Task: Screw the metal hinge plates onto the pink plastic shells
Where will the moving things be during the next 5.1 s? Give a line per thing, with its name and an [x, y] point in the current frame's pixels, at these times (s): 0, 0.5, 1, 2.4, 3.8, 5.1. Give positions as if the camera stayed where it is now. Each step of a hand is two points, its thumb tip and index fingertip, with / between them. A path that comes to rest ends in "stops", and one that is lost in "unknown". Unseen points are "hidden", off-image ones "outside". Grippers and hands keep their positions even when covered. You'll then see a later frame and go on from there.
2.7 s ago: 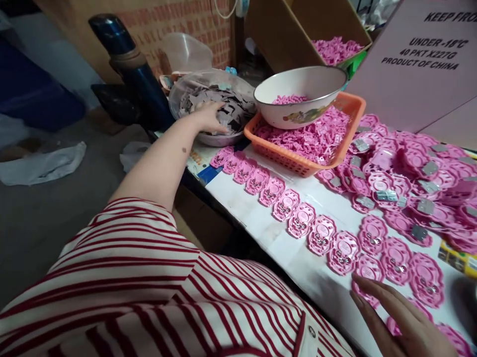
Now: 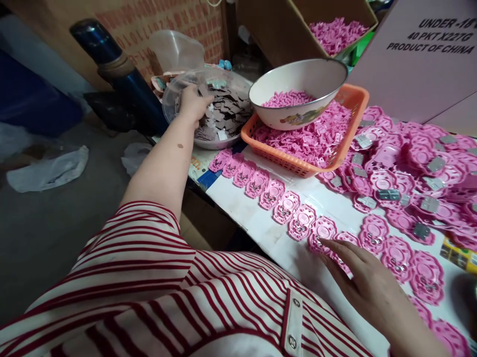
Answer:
handful of grey metal plates: [203, 103] [204, 102] [195, 110] [219, 202] [215, 198] [212, 202]
grey metal hinge plate: hidden hidden hidden [225, 153] [204, 155] [204, 155]
grey metal hinge plate: hidden hidden hidden hidden [226, 178] [225, 189]
left hand: [213, 96]/[209, 91] [196, 80]/[201, 84] [189, 85]/[193, 87] [228, 185]/[229, 181] [219, 182]/[222, 176] [221, 186]/[223, 180]
right hand: [327, 256]/[321, 240] [318, 250]/[311, 235] [223, 185]/[227, 174] [228, 155]/[227, 158] [231, 175]/[229, 175] [226, 194]/[224, 185]

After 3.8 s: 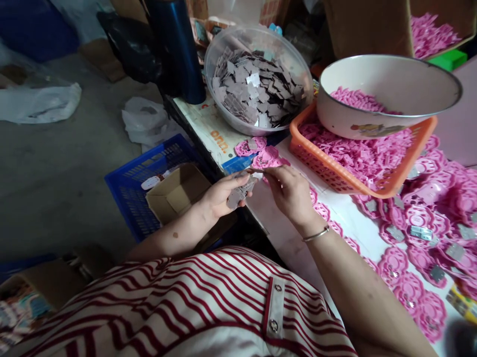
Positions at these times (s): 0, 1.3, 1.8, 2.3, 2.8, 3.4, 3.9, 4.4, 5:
handful of grey metal plates: [239, 194] [237, 198] [236, 193] [238, 193] [238, 193] [238, 192] [248, 195] [256, 216] [257, 225]
grey metal hinge plate: [256, 176] [254, 188] [267, 160] [261, 151] [256, 142] [258, 144] [260, 163] stops
left hand: [249, 177]/[252, 172] [251, 184]/[252, 177] [250, 179]/[248, 173] [251, 179]/[249, 173] [252, 179]/[250, 172] [251, 179]/[248, 174] [260, 173]/[261, 173] [275, 187]/[274, 201] [279, 214]/[279, 212]
right hand: [266, 175]/[261, 173] [259, 195]/[255, 183] [265, 160]/[266, 162] [251, 146]/[260, 148] [249, 143]/[258, 145] [248, 144]/[256, 144] [260, 185]/[263, 176] [269, 202]/[269, 200] [279, 215]/[268, 194]

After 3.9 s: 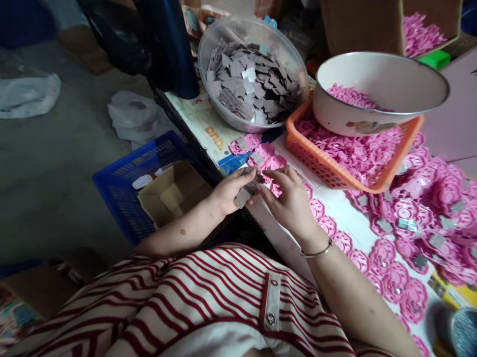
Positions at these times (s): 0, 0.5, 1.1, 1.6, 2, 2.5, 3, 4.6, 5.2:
handful of grey metal plates: [245, 192] [253, 212] [255, 221] [263, 229] [258, 222] [251, 215] hidden hidden [250, 214]
grey metal hinge plate: hidden hidden hidden [280, 217] [278, 209] [279, 190] [275, 171] [267, 174] [267, 174]
grey metal hinge plate: hidden hidden hidden hidden hidden hidden hidden [283, 221] [279, 186]
left hand: [256, 170]/[258, 170] [272, 184]/[271, 197] [277, 210]/[276, 209] [284, 225]/[283, 220] [278, 212]/[278, 211] [266, 201]/[266, 198] unknown
right hand: [257, 182]/[260, 173] [267, 198]/[266, 196] [277, 211]/[265, 191] [288, 216]/[274, 212] [289, 218]/[277, 209] [277, 195]/[272, 191] [273, 176]/[267, 172] [284, 227]/[275, 213] [281, 189]/[280, 185]

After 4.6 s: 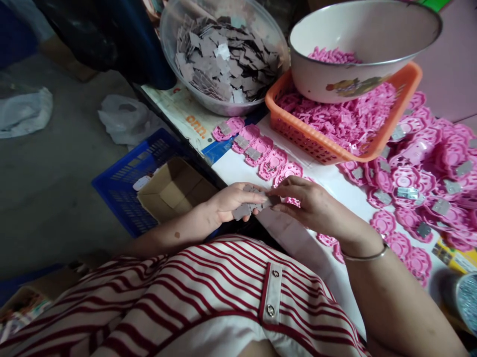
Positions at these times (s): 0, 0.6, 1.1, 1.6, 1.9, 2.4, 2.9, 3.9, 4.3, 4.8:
handful of grey metal plates: hidden [239, 197] [245, 201] [248, 205] [248, 206] [252, 215] [256, 229] [252, 209] [255, 213] [259, 221]
grey metal hinge plate: [273, 200] [269, 167] stops
grey metal hinge plate: hidden hidden hidden [266, 193] [272, 194] [272, 208] [282, 224] [282, 185] stops
grey metal hinge plate: hidden hidden hidden hidden hidden hidden hidden [266, 198] [277, 197] [282, 202]
right hand: [272, 206]/[264, 193] [271, 169]/[271, 166] [260, 197]/[251, 180] [262, 200]/[261, 183] [269, 194]/[275, 195] [275, 210]/[272, 201] [284, 234]/[274, 221] [273, 195]/[275, 199] [283, 192]/[285, 197] [292, 195]/[290, 204]

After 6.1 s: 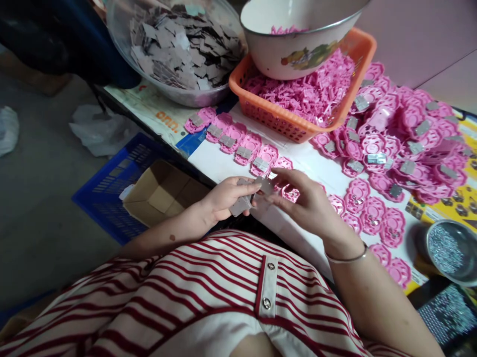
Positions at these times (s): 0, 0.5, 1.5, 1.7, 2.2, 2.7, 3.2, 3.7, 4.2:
handful of grey metal plates: [241, 204] [247, 218] [254, 216] [254, 213] [260, 222] [260, 220] [263, 223] [268, 222] [278, 229]
grey metal hinge plate: [266, 186] [275, 182] stops
grey metal hinge plate: hidden hidden hidden hidden [272, 209] [289, 200] [288, 208] [308, 208] hidden
left hand: [268, 184]/[260, 190] [276, 196]/[271, 201] [276, 197]/[278, 200] [272, 192]/[277, 195] [280, 183]/[290, 200] [287, 199]/[283, 203] [291, 204]/[287, 210] [289, 197]/[291, 207] [300, 189]/[306, 208]
right hand: [268, 190]/[269, 170] [268, 197]/[276, 201] [293, 203]/[297, 196] [289, 199]/[293, 194] [276, 207]/[273, 208] [297, 199]/[293, 207] [293, 221]/[291, 205] [310, 217]/[315, 211] [298, 227]/[292, 215]

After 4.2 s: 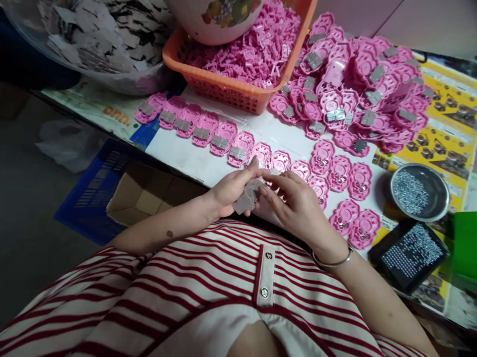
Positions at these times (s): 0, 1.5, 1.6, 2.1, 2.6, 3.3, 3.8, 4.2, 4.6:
handful of grey metal plates: [247, 198] [255, 202] [257, 203] [257, 215] [255, 216] [263, 223] [265, 217] [275, 210] [280, 204]
grey metal hinge plate: [258, 185] [296, 187] stops
grey metal hinge plate: hidden hidden hidden [282, 195] [285, 197] [285, 211] [314, 206] hidden hidden
grey metal hinge plate: hidden hidden hidden hidden hidden hidden hidden [287, 204] [286, 215]
left hand: [260, 153]/[274, 173] [273, 178]/[281, 187] [272, 171]/[283, 184] [280, 179]/[283, 199] [282, 198]/[282, 205] [295, 208]/[286, 218] [294, 193]/[292, 201] [288, 166]/[299, 186] [290, 176]/[300, 192]
right hand: [262, 190]/[258, 182] [295, 192]/[296, 178] [289, 196]/[286, 183] [291, 190]/[292, 198] [288, 209]/[292, 191] [286, 219]/[288, 200] [312, 212]/[315, 199] [285, 228]/[291, 204] [297, 220]/[296, 219]

